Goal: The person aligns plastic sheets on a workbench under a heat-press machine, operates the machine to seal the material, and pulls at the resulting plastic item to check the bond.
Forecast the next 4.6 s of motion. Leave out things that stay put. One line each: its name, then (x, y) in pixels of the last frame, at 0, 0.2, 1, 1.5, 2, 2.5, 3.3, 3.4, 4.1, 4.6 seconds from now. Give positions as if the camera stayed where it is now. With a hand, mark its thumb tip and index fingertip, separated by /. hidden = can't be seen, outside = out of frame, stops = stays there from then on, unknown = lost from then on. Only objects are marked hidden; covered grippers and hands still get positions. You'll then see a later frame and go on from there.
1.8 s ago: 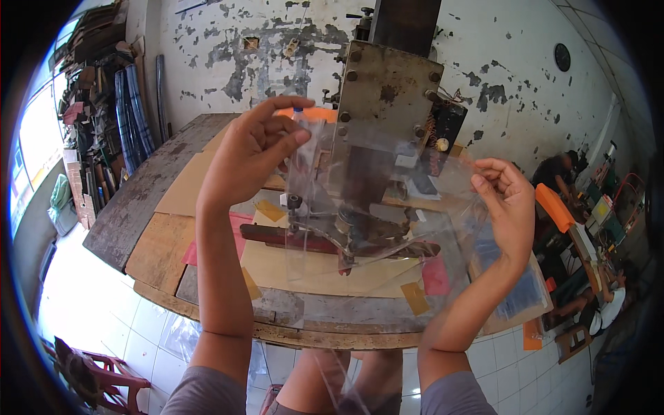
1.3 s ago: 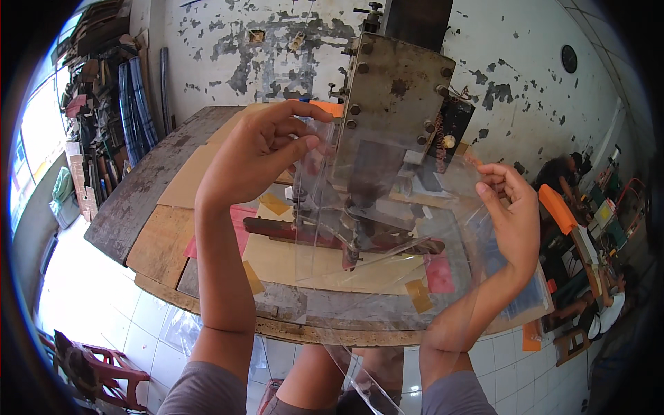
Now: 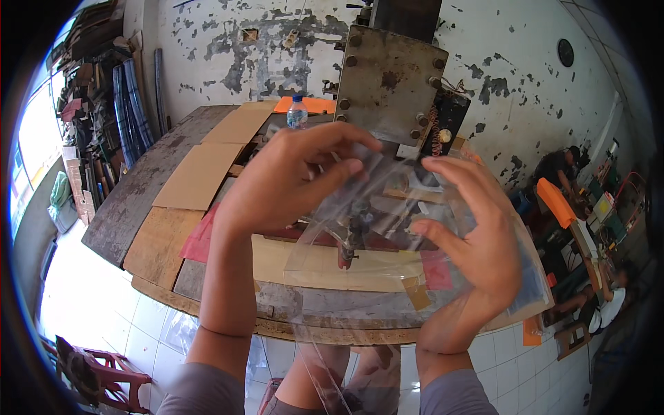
left hand: (354, 164)/(370, 144) (377, 182)/(395, 157) (385, 191)/(397, 163) (383, 186)/(397, 165) (383, 185)/(395, 166) (389, 190)/(391, 180) (384, 186)/(382, 181) (387, 187)/(384, 182) (378, 180)/(374, 177) (336, 136)/(340, 139)
right hand: (425, 218)/(438, 166) (410, 207)/(423, 161) (416, 196)/(423, 189) (415, 198)/(423, 191) unknown

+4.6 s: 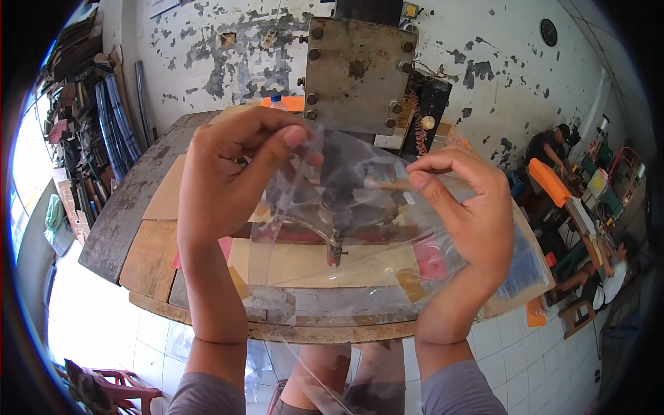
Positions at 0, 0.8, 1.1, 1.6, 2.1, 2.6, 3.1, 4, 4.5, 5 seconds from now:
clear plastic bag: (351, 249) (340, 243) (336, 244) (324, 244) (335, 241) (335, 238) (333, 235) (341, 220) stops
left hand: (297, 133)/(303, 136) (263, 113)/(272, 116) (257, 110)/(269, 114) (262, 116)/(272, 115) (240, 105)/(250, 107) (210, 99)/(220, 100) (197, 102)/(209, 102) (211, 97)/(223, 105) stops
right hand: (416, 178)/(419, 169) (422, 183)/(424, 180) (418, 187)/(419, 182) (419, 183)/(421, 179) (439, 195)/(438, 185) (436, 230)/(446, 193) (446, 178)/(449, 165) (468, 150)/(466, 139) (470, 145)/(469, 133) (470, 138)/(461, 142)

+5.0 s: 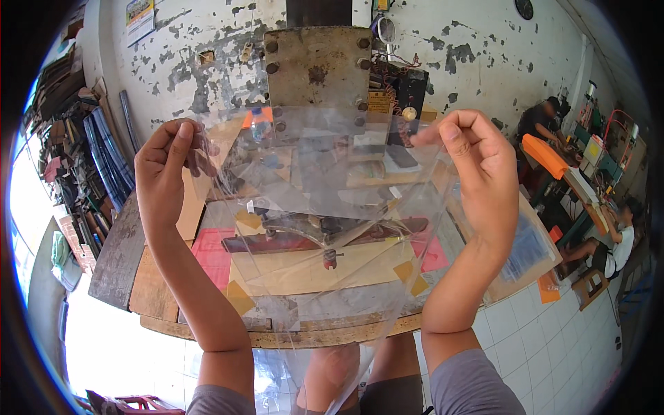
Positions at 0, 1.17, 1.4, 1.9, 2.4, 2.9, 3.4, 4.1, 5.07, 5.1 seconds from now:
clear plastic bag: (324, 223) (355, 224) (354, 222) (342, 220) (337, 217) (327, 218) stops
left hand: (184, 123)/(199, 128) (236, 126)/(249, 119) (229, 123)/(242, 117) (211, 115)/(224, 117) (202, 114)/(215, 115) (188, 116)/(202, 114) (187, 116)/(199, 113) (189, 114)/(200, 113) (229, 128)/(231, 107) (230, 128)/(231, 106)
right hand: (442, 125)/(435, 130) (489, 113)/(482, 105) (491, 113)/(482, 104) (488, 107)/(481, 91) (473, 111)/(467, 95) (443, 135)/(442, 122) (448, 124)/(441, 123) (447, 121)/(447, 105) (453, 112)/(451, 106) (454, 112)/(452, 106)

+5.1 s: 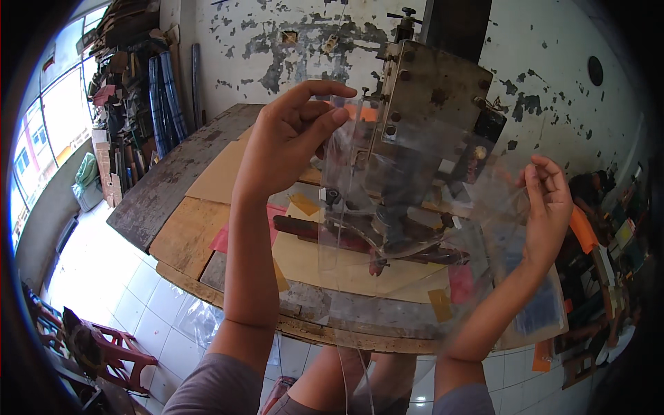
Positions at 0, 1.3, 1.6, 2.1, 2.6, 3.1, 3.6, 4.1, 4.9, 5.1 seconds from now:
left hand: (346, 114)/(350, 94) (328, 99)/(335, 88) (319, 96)/(324, 86) stops

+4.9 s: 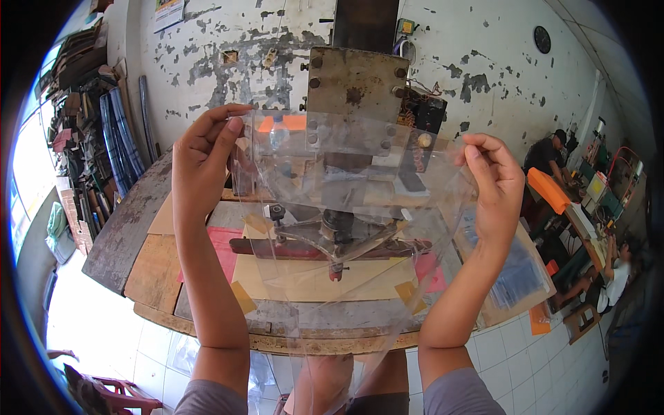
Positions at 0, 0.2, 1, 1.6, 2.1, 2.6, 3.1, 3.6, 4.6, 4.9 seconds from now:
right hand: (469, 149)/(464, 138) (467, 155)/(461, 143) (448, 166)/(443, 165) (453, 156)/(450, 156) (453, 154)/(450, 154) (454, 155)/(451, 154) (453, 154)/(450, 152) (449, 160)/(445, 155) (437, 178)/(436, 181) (449, 166)/(447, 166)

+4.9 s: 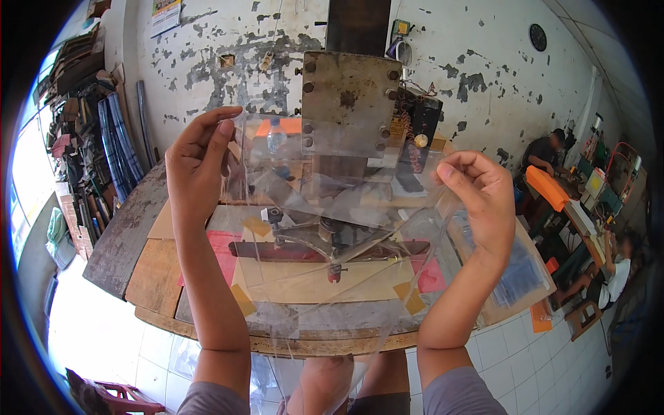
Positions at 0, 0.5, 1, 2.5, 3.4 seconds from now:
clear plastic bag: (334, 238) (333, 237) (332, 236) (323, 239) (348, 357)
left hand: (226, 122)/(234, 111) (224, 122)/(230, 110) (221, 122)/(229, 109) (208, 120)/(218, 110) (268, 285)/(273, 276)
right hand: (443, 167)/(441, 166) (446, 161)/(447, 153) (448, 155)/(443, 154) (441, 182)/(448, 179) (429, 291)/(429, 289)

